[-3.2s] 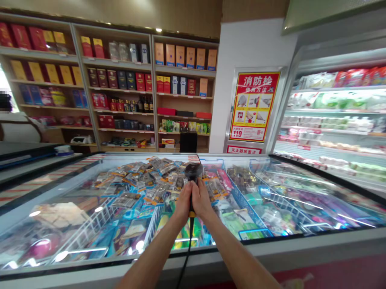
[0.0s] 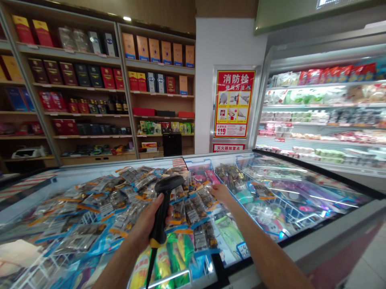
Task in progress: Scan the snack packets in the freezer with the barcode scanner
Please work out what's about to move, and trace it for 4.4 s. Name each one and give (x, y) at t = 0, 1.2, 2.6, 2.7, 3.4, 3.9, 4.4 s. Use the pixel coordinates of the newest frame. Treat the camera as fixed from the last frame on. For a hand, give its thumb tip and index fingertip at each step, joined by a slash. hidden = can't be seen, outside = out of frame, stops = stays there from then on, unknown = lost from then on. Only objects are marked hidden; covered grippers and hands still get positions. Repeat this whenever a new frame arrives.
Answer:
black and yellow barcode scanner: (165, 199) (175, 201) (172, 184) (171, 185) (185, 198) (191, 196) (189, 200)
orange-edged clear snack packet: (207, 195) (220, 182) (302, 202) stops
orange-edged clear snack packet: hidden hidden (202, 194) (203, 191) (221, 181) stops
left hand: (165, 196)/(171, 201) (173, 201)/(179, 210) (170, 181)/(177, 188) (170, 183)/(177, 189) (185, 195)/(193, 202) (191, 195)/(197, 207) (189, 199)/(196, 204)
right hand: (210, 189)/(210, 192) (223, 180)/(223, 179) (200, 196)/(206, 201) (204, 193)/(207, 197) (225, 183)/(222, 180) stops

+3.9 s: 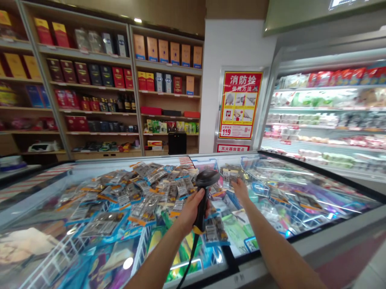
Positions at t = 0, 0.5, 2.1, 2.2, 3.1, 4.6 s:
black and yellow barcode scanner: (203, 190) (201, 194) (188, 187) (189, 188) (196, 191) (190, 188)
orange-edged clear snack packet: (231, 177) (230, 178) (273, 191) (273, 191) (273, 191) hidden
orange-edged clear snack packet: hidden hidden (218, 187) (218, 187) (229, 178) (263, 187)
left hand: (204, 189)/(208, 200) (202, 192)/(207, 197) (189, 185)/(192, 196) (190, 185)/(193, 196) (194, 188)/(201, 196) (190, 186)/(196, 192)
right hand: (232, 181)/(229, 178) (232, 181)/(230, 178) (246, 180)/(247, 180) (227, 180)/(230, 183) (232, 177)/(230, 176) (263, 185)/(265, 182)

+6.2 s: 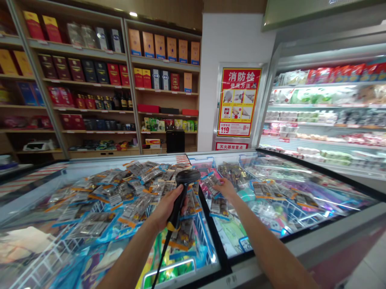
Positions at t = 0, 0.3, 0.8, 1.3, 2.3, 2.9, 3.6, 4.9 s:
blue-edged clear snack packet: hidden (217, 179) (220, 179) (230, 177) (255, 188) (255, 188) (255, 188) hidden
blue-edged clear snack packet: (219, 207) (219, 207) (219, 207) (219, 207) (219, 207) (220, 192) (221, 179) (252, 182)

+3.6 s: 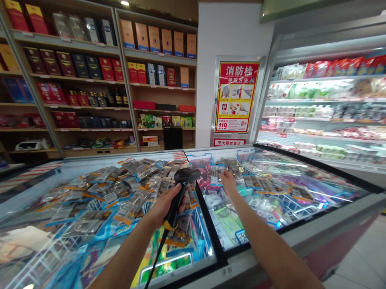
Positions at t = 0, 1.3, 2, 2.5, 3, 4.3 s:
black and yellow barcode scanner: (182, 188) (177, 185) (165, 183) (167, 182) (170, 184) (169, 185)
blue-edged clear snack packet: (218, 175) (249, 177) (248, 181) (248, 181) (248, 181) hidden
orange-edged clear snack packet: hidden hidden (188, 198) (198, 188) (206, 180) (237, 177)
left hand: (181, 184)/(187, 191) (178, 182)/(180, 195) (166, 180)/(172, 184) (166, 181)/(173, 186) (169, 183)/(175, 190) (168, 183)/(175, 187)
right hand: (219, 174)/(219, 171) (247, 175)/(251, 172) (214, 175)/(215, 174) unknown

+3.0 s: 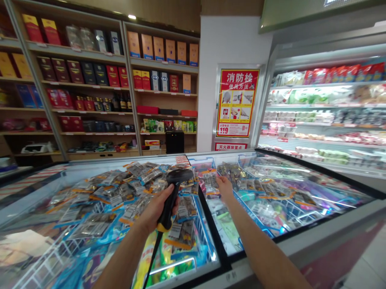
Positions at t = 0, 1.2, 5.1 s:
orange-edged clear snack packet: (210, 184) (239, 181) hidden
right hand: (216, 177)/(215, 179) (246, 179)/(244, 175) (220, 181)/(218, 175)

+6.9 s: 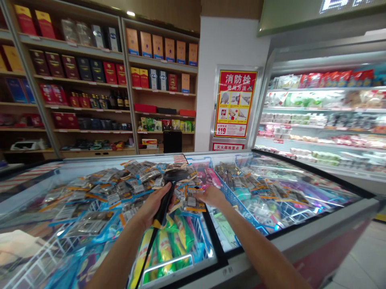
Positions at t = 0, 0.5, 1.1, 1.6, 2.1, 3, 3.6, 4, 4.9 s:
black and yellow barcode scanner: (171, 185) (175, 189) (179, 191) (177, 189) (176, 189) (174, 189) (176, 189) (180, 192) (177, 190)
orange-edged clear snack packet: (194, 199) (209, 183) (215, 180) (220, 179) (244, 178) hidden hidden hidden hidden
blue-edged clear snack packet: hidden (193, 203) (193, 203) (193, 203) (193, 203) (193, 202) (202, 197) (214, 182) (233, 177)
left hand: (173, 185)/(176, 192) (175, 186)/(179, 194) (177, 188)/(183, 194) (175, 187)/(179, 196) (175, 187)/(179, 195) (174, 186)/(179, 193) (175, 187)/(178, 197) (178, 189)/(181, 199) (175, 187)/(178, 196)
right hand: (196, 194)/(207, 200) (212, 181)/(212, 180) (217, 179)/(216, 176) (223, 178)/(223, 175) (243, 179)/(245, 176) (196, 201)/(203, 195) (201, 195)/(204, 194) (218, 181)/(216, 179) (232, 178)/(233, 176)

